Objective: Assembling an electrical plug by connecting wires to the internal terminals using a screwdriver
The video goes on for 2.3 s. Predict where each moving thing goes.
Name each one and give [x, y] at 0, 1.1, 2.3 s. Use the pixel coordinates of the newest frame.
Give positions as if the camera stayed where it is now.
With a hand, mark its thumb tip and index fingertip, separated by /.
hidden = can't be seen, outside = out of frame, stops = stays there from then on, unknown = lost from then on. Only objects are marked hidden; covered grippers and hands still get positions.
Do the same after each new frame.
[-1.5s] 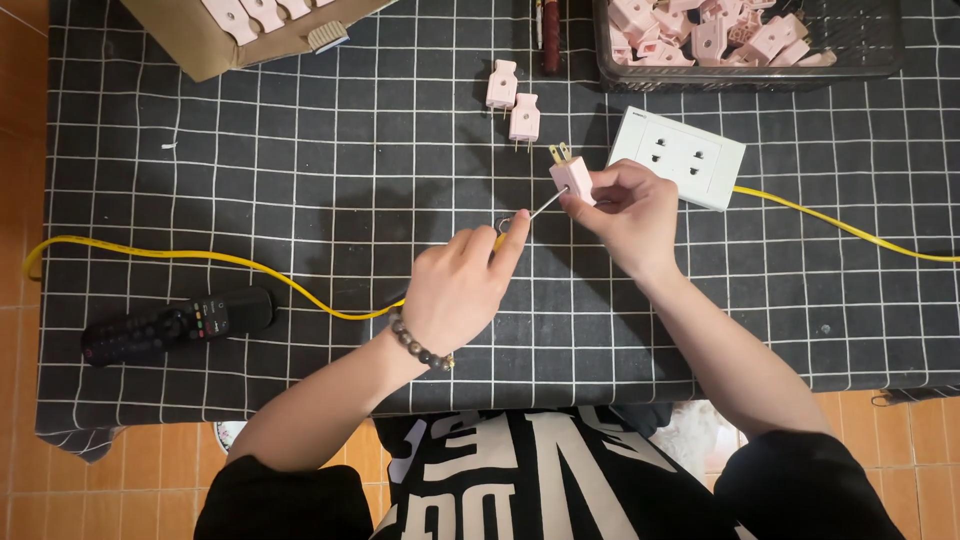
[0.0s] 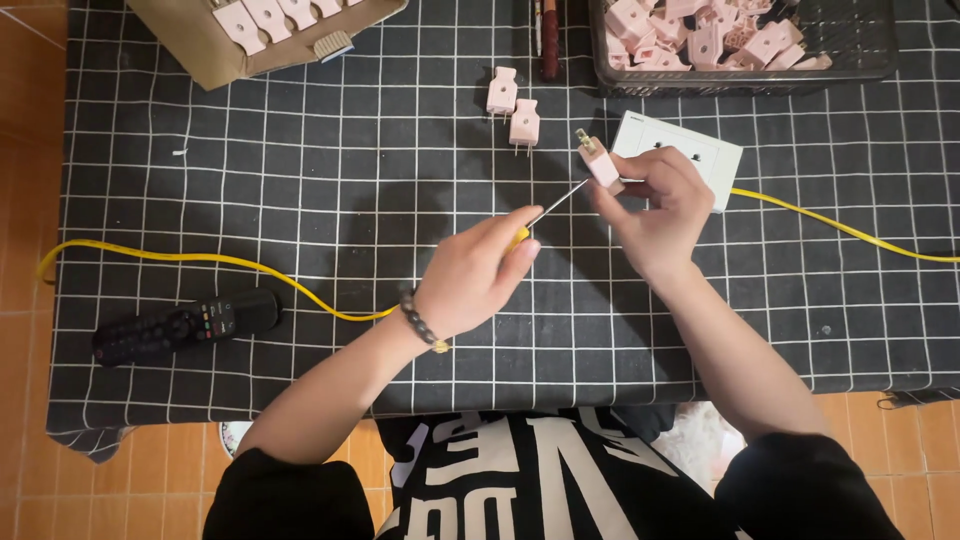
left hand: [530, 244]/[538, 211] [512, 242]/[537, 208] [513, 233]/[537, 196]

